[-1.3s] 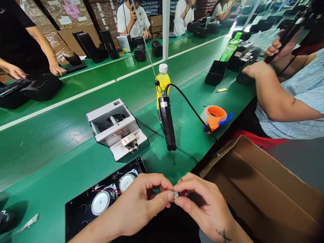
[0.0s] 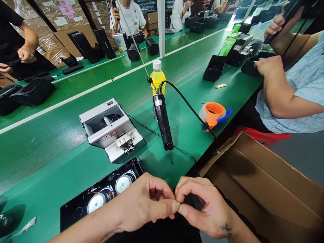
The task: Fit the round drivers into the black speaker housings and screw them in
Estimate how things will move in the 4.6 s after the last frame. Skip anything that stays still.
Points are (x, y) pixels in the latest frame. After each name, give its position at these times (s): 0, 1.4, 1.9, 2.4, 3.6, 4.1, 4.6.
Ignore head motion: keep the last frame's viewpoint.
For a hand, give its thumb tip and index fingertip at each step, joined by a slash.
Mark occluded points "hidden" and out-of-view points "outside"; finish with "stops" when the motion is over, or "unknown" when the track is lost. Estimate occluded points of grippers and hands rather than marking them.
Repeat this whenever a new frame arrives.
small silver magnet: (179, 204) (170, 153) (172, 168) (174, 184) (184, 228) (189, 234) (172, 157)
left hand: (188, 217)/(174, 216) (165, 148)/(161, 155) (174, 169)/(175, 176) (176, 184)/(177, 195) (197, 235)/(178, 231) (176, 199)/(167, 211) (168, 159)/(164, 164)
right hand: (177, 208)/(180, 210) (172, 154)/(172, 154) (176, 170)/(174, 170) (176, 185)/(174, 186) (183, 219)/(185, 229) (192, 219)/(187, 233) (178, 160)/(176, 161)

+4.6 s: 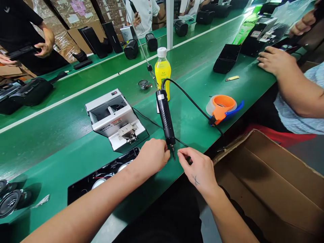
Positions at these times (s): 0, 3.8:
small silver magnet: (174, 149) (149, 159)
orange and blue tape dispenser: (223, 109) (199, 212)
left hand: (170, 152)/(165, 156) (118, 194)/(134, 197)
right hand: (180, 153)/(178, 154) (211, 230)/(191, 218)

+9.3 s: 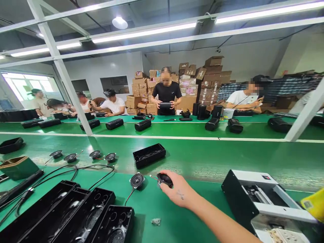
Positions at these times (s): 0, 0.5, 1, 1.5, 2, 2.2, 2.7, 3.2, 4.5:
round black speaker driver: (165, 180) (149, 196) (155, 191) stops
right hand: (161, 185)/(161, 175) (152, 213)/(148, 192) outside unknown

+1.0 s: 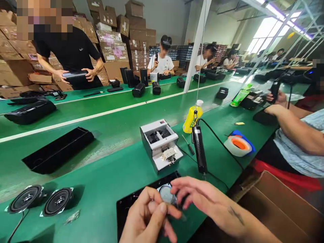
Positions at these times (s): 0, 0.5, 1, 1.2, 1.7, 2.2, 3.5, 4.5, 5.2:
black electric screwdriver: (199, 150) (199, 150) (199, 150) (199, 150) (199, 150) (198, 148) (197, 148) (217, 163) (224, 166)
piece of clear tape: (175, 211) (217, 202) (217, 188) (210, 184) (208, 183) (208, 184) (208, 182) (234, 199) (237, 209)
left hand: (168, 202)/(160, 210) (218, 191)/(213, 198) (213, 202)/(198, 185) (208, 188)/(197, 176) (202, 181)/(202, 179) (199, 181)/(200, 180) (201, 179)/(203, 185) (245, 202)/(228, 204) (246, 190)/(234, 210)
right hand: (188, 191)/(170, 185) (224, 214)/(215, 198) (223, 182)/(220, 188) (216, 181)/(212, 185) (214, 182)/(212, 187) (214, 182)/(211, 187) (215, 179)/(210, 185) (242, 209)/(239, 205) (240, 208)/(231, 202)

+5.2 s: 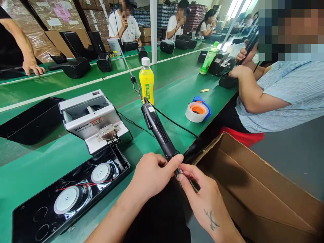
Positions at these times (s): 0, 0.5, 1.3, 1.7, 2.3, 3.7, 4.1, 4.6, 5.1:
black electric screwdriver: (160, 134) (165, 136) (161, 137) (159, 141) (162, 140) (163, 140) (163, 144) (163, 145) (154, 149)
piece of clear tape: (179, 174) (184, 185) (184, 181) (186, 186) (189, 180) (185, 189) (182, 190) (166, 204) (163, 203)
left hand: (183, 155)/(170, 177) (191, 159)/(182, 169) (187, 156)/(178, 166) (188, 165)/(180, 178) (187, 160)/(190, 169) (189, 165)/(189, 176) (183, 166)/(188, 177) (172, 167)/(180, 179) (173, 176)/(174, 186)
right hand: (180, 173)/(176, 168) (187, 175)/(177, 180) (176, 196)/(182, 177) (185, 173)/(183, 191) (194, 186)/(187, 179) (185, 176)/(185, 201) (185, 181)/(183, 214) (172, 189)/(160, 231) (168, 203)/(158, 231)

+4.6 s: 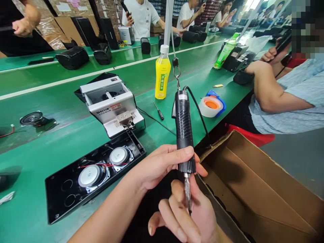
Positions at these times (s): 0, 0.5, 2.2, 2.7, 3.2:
black electric screwdriver: (184, 132) (174, 135) hidden hidden (102, 63)
piece of clear tape: (187, 184) (182, 184) hidden hidden (89, 153)
left hand: (199, 149)/(199, 165) (199, 158)/(192, 171) unknown
right hand: (191, 173)/(184, 205) (186, 185)/(179, 207) unknown

